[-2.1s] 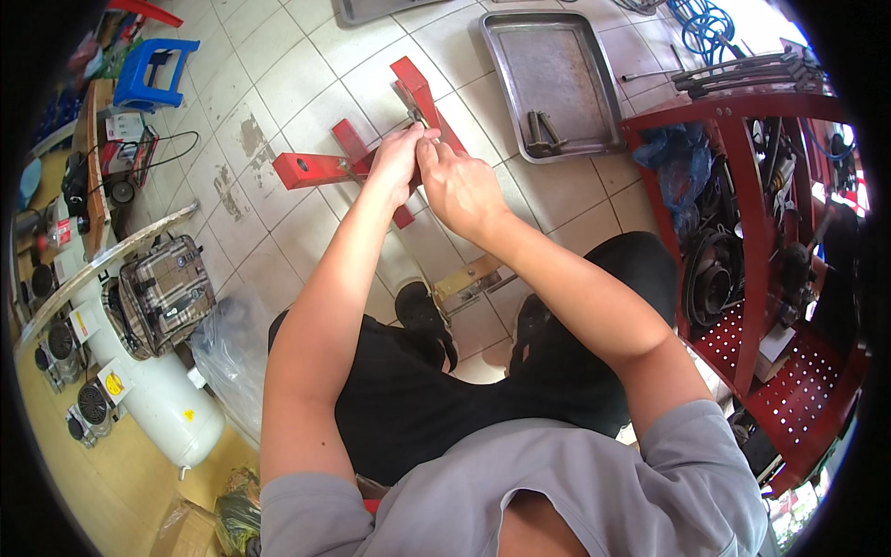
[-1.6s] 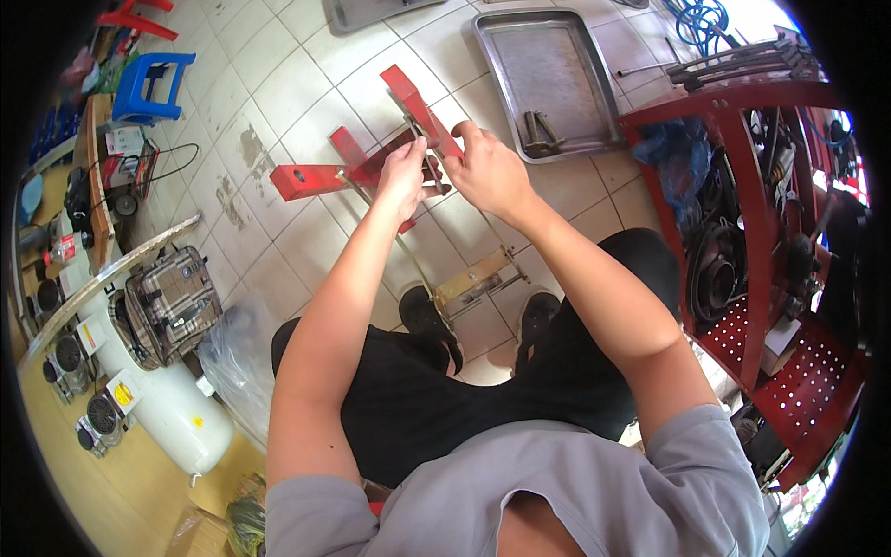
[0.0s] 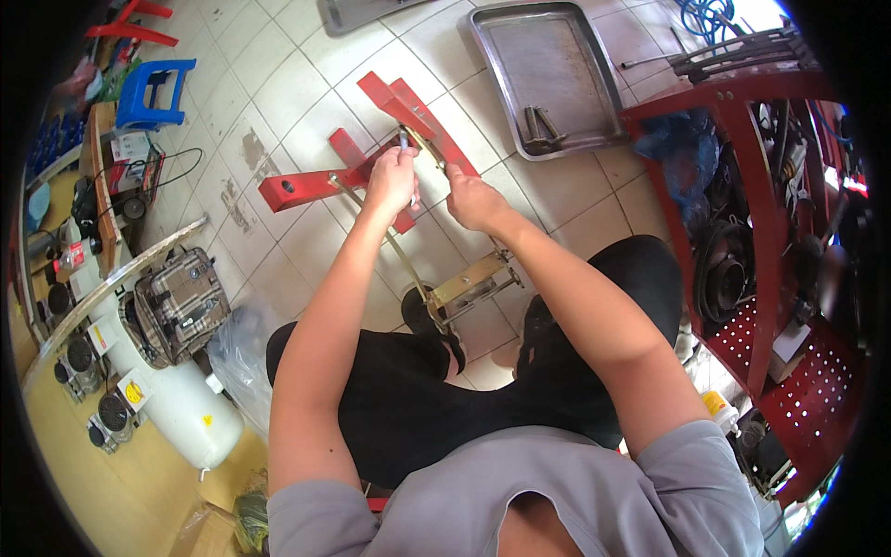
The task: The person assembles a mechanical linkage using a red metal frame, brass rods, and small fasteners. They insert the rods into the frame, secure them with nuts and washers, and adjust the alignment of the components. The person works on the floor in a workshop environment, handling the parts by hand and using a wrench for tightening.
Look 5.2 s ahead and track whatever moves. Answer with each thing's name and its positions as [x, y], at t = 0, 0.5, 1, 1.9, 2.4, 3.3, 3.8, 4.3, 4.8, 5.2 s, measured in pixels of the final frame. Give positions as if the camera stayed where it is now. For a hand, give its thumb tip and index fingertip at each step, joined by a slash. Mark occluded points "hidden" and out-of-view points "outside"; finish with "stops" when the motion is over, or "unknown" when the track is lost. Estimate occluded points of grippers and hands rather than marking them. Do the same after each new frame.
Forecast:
silver combination wrench: [409, 170] [397, 137] [399, 139] [392, 146] [351, 88] [356, 113] [366, 110] [361, 100] [358, 86] [389, 126]
left hand: [408, 150]/[418, 161] [399, 148]/[398, 151] [415, 158]/[415, 159] [418, 155]/[396, 128] [362, 75]/[362, 77] [304, 105]/[340, 112] [318, 94]/[349, 104] [318, 77]/[348, 88] [360, 75]/[378, 77] [384, 111]/[391, 119]
right hand: [457, 191]/[455, 178] [459, 184]/[458, 176] [458, 183]/[457, 176] [402, 140]/[403, 101] [478, 91]/[483, 70] [468, 107]/[474, 118] [471, 109]/[474, 116] [456, 111]/[460, 119] [460, 90]/[455, 77] [459, 87]/[460, 79]

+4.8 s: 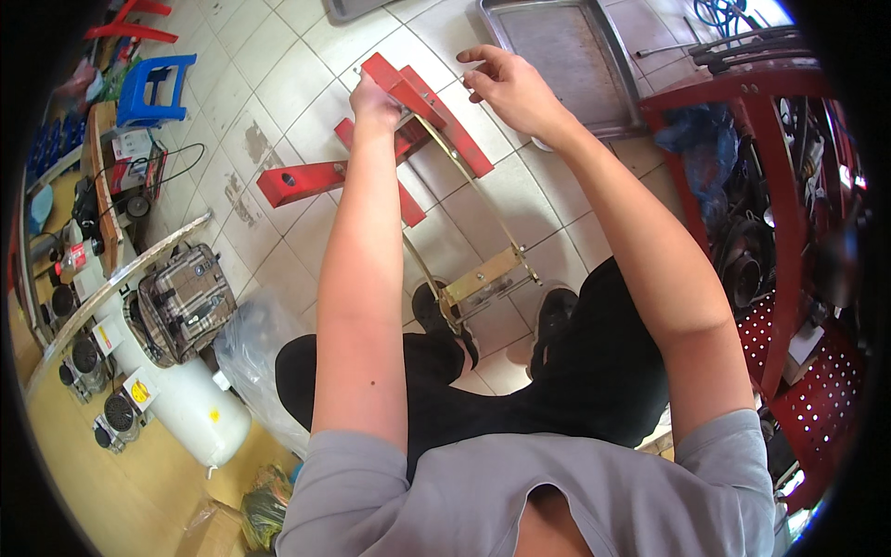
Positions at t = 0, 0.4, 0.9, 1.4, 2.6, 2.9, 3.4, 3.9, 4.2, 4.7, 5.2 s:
silver combination wrench: [361, 74] [394, 116] [422, 150] [430, 203] [528, 55] [433, 121] [382, 106] [374, 95] [369, 84] [400, 109] [353, 89]
left hand: [362, 63]/[381, 65] [388, 100]/[396, 108] [425, 137]/[423, 132] [391, 134]/[394, 123] [273, 157]/[257, 150] [406, 179]/[385, 141] [391, 114]/[388, 111] [392, 103]/[393, 100] [389, 94]/[391, 93] [393, 101]/[402, 104] [373, 98]/[376, 94]
right hand: [470, 75]/[464, 62] [468, 72]/[469, 63] [465, 67]/[464, 68] [515, 148]/[516, 147] [504, 59]/[501, 80] [409, 132]/[422, 122] [472, 106]/[477, 90] [462, 79]/[466, 88] [447, 75]/[437, 66] [471, 58]/[459, 43] [463, 69]/[455, 57]

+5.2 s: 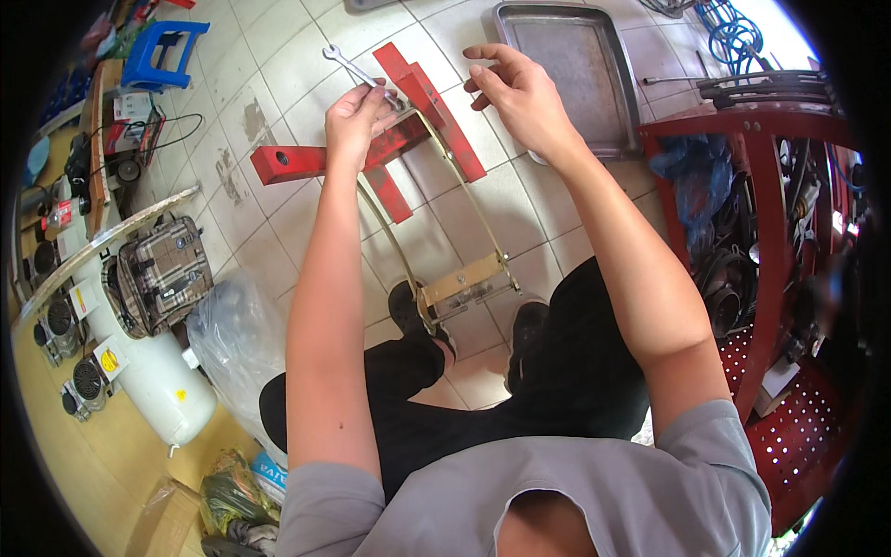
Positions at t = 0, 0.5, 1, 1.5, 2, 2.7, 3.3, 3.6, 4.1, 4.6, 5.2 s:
silver combination wrench: [362, 77] [390, 114] [375, 81] [398, 108] [357, 88] [407, 141] [415, 143] [375, 85] [402, 108] [355, 118] [408, 134]
left hand: [381, 87]/[384, 84] [406, 111]/[401, 105] [398, 92]/[395, 89] [393, 96]/[400, 100] [377, 91]/[381, 96] [421, 120]/[407, 114] [420, 126]/[404, 104] [403, 101]/[402, 105] [401, 96]/[402, 107] [393, 108]/[395, 116] [418, 117]/[406, 108]
right hand: [476, 70]/[470, 57] [466, 65]/[462, 57] [449, 117]/[433, 80] [475, 83]/[468, 50] [466, 80]/[465, 52] [459, 94]/[452, 69] [439, 109]/[431, 91] [434, 106]/[431, 94] [438, 106]/[430, 90] [435, 97]/[434, 88] [457, 91]/[449, 78]

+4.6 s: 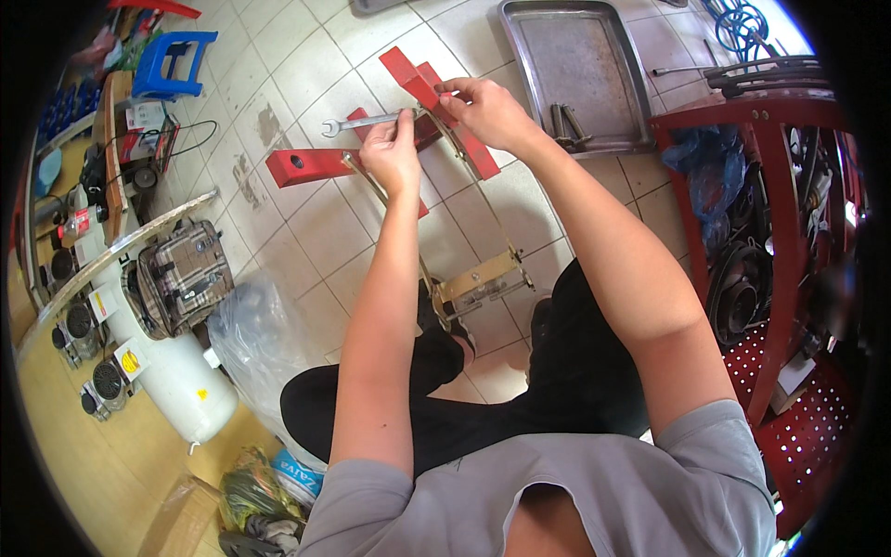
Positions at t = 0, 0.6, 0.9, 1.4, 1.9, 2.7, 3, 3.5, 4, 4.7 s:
silver combination wrench: [368, 121] [421, 136] [411, 126] [399, 73] [406, 85] [456, 138] [442, 136] [445, 134] [437, 129] [440, 117]
red metal frame: [420, 135] [420, 135] [420, 135] [417, 132] [423, 131] [390, 140] [385, 141] [384, 140] [384, 140] [411, 130]
brass rod linkage with cross plate: [477, 276] [477, 276] [477, 276] [463, 275] [461, 274] [460, 273] stops
left hand: [404, 111]/[406, 119] [429, 119]/[417, 111] [421, 113]/[412, 108] [415, 87]/[419, 98] [414, 87]/[421, 94] [435, 126]/[424, 102] [431, 118]/[422, 97] [431, 101]/[426, 93] [427, 102]/[420, 92] [432, 98]/[430, 89]
right hand: [443, 99]/[443, 90] [466, 92]/[457, 79] [469, 89]/[460, 77] [464, 78]/[454, 68] [470, 75]/[463, 65] [471, 72]/[457, 66] [469, 76]/[457, 69] [469, 80]/[460, 72] [468, 81]/[461, 74] [462, 79]/[452, 66]

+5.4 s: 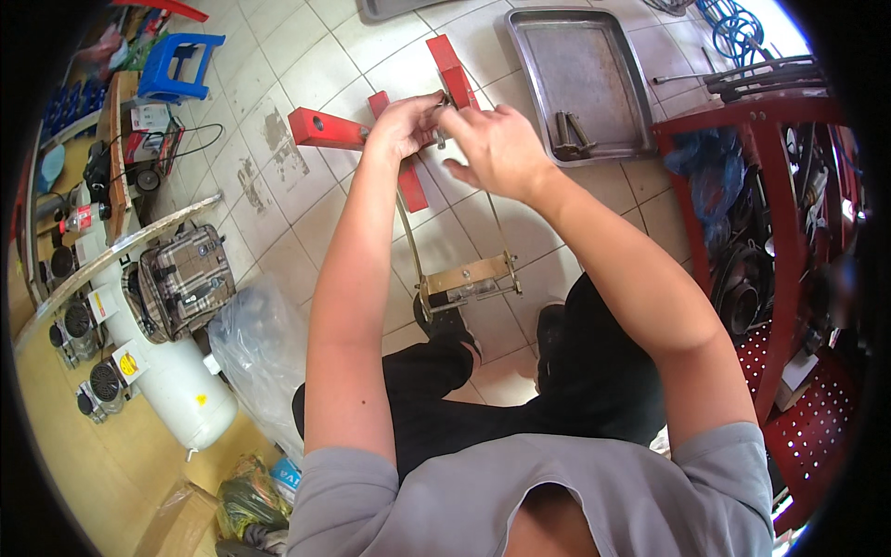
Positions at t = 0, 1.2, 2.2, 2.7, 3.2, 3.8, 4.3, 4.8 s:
silver combination wrench: [441, 125] [429, 74] [446, 68] [435, 67] [426, 65] [450, 162] [464, 228] [463, 196]
red metal frame: [415, 138] [415, 138] [435, 124] [438, 123] [421, 123] stops
left hand: [439, 93]/[446, 96] [450, 103]/[452, 98] [461, 89]/[463, 96] [468, 83]/[466, 107] [461, 99]/[461, 97] [461, 105]/[461, 103] [447, 175]/[450, 172] [466, 222]/[456, 215]
right hand: [454, 140]/[453, 120] [396, 39]/[399, 23] [465, 20]/[465, 58] [473, 20]/[467, 55] [604, 136]/[565, 132] [546, 125]/[519, 126] [559, 143]/[549, 154] [611, 191]/[599, 202]

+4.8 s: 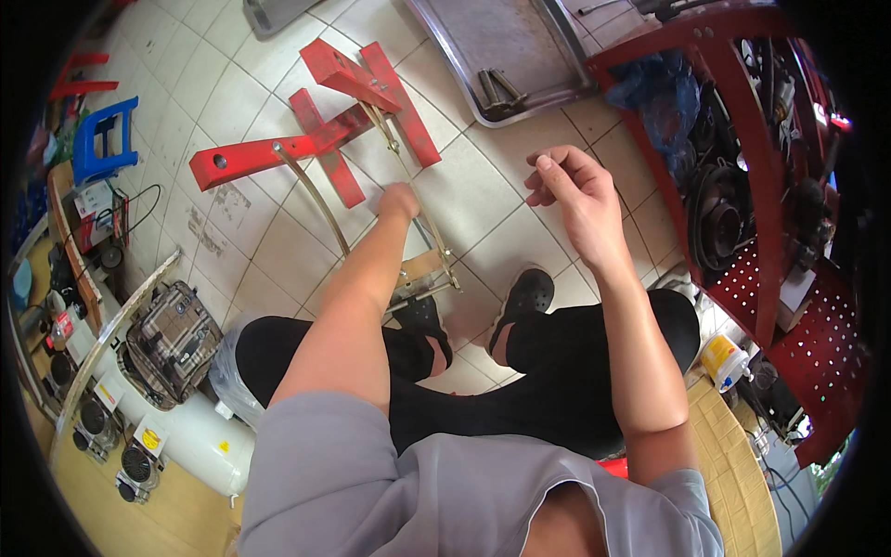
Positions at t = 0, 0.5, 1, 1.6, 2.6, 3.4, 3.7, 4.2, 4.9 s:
silver combination wrench: [398, 187] [380, 149] [350, 140] [358, 138] [366, 138] [364, 136] [355, 125] [340, 113] [347, 101]
left hand: [415, 204]/[405, 199] [368, 142]/[363, 133] [341, 108]/[345, 102] [347, 99]/[353, 92] [356, 97]/[361, 96] [358, 94]/[358, 87] [352, 84]/[358, 82] [349, 97]/[357, 86] [352, 82]/[361, 93]
right hand: [541, 152]/[531, 166] [498, 103]/[491, 122] [447, 107]/[437, 127] [437, 119]/[437, 136] [430, 112]/[428, 127] [320, 39]/[341, 57] [320, 43]/[333, 44] [316, 44]/[330, 48] [313, 44]/[326, 47]

